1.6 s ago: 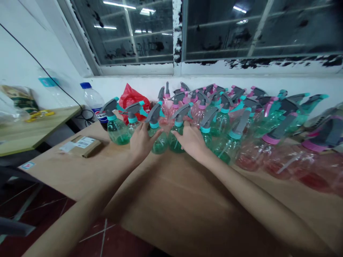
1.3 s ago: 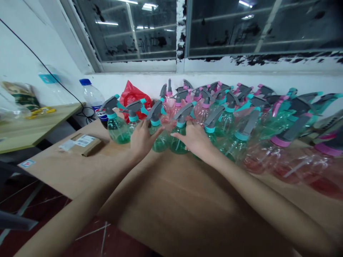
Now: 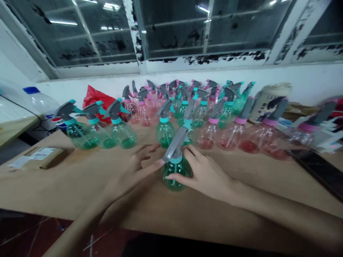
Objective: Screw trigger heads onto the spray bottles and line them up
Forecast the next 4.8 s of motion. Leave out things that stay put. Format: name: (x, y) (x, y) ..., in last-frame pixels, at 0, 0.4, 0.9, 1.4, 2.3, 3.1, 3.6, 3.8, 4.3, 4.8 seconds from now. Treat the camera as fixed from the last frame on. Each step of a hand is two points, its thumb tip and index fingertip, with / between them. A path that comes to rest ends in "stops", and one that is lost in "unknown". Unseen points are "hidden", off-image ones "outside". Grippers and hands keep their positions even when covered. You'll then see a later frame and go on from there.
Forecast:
green spray bottle with grey trigger: (177, 163) (211, 166) (228, 165) (214, 153) (207, 146) stops
left hand: (161, 161)/(161, 145) (223, 180)/(217, 139) (242, 158)/(249, 141) (220, 146)/(230, 135) (214, 142)/(220, 137) (211, 142)/(216, 135) (212, 142)/(218, 134) (213, 143)/(216, 138) stops
right hand: (170, 177)/(177, 156) (206, 184)/(205, 160) (223, 196)/(217, 159) (227, 179)/(220, 160) (227, 181)/(217, 159) (227, 179)/(218, 159) (227, 179)/(218, 156) (227, 180)/(217, 157) (227, 178)/(217, 157) (227, 177)/(220, 152)

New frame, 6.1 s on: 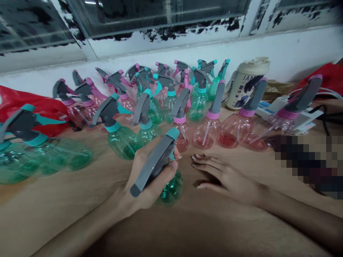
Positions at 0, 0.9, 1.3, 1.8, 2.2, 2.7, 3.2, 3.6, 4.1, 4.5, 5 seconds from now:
left hand: (174, 160)/(177, 158) (174, 164)/(181, 153) (175, 160)/(176, 158) (175, 158)/(173, 158) (174, 159)/(173, 161) (176, 164)/(176, 165) (175, 161)/(175, 165) (177, 159)/(186, 148) (176, 159)/(179, 156) (174, 159)/(179, 153) (177, 160)/(184, 149)

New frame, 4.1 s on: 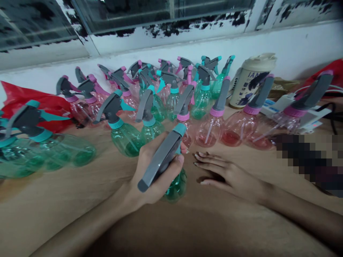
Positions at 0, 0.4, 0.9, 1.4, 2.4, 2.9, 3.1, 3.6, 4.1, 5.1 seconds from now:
green spray bottle with grey trigger: (169, 165) (168, 163) (169, 164) (169, 165) (167, 169) (167, 170) (162, 173) (69, 189) (84, 159) (84, 144)
green spray bottle with grey trigger: (123, 129) (123, 129) (123, 129) (123, 129) (123, 129) (123, 129) (123, 129) (123, 129) (110, 142) (109, 150)
left hand: (180, 155)/(183, 152) (178, 155)/(183, 149) (180, 157)/(188, 145) (181, 156)/(181, 158) unknown
right hand: (205, 184)/(195, 164) (204, 184)/(194, 164) (205, 184)/(195, 164) (205, 184)/(195, 163) (205, 184)/(195, 164) (205, 184)/(195, 165) (204, 184)/(195, 165) (158, 182)/(152, 163) (113, 149)/(124, 122) (106, 162)/(125, 136)

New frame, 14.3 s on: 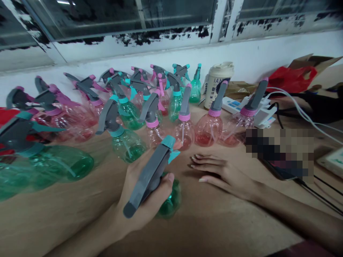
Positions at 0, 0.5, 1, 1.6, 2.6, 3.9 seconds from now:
left hand: (169, 173)/(182, 153) (170, 173)/(178, 167) unknown

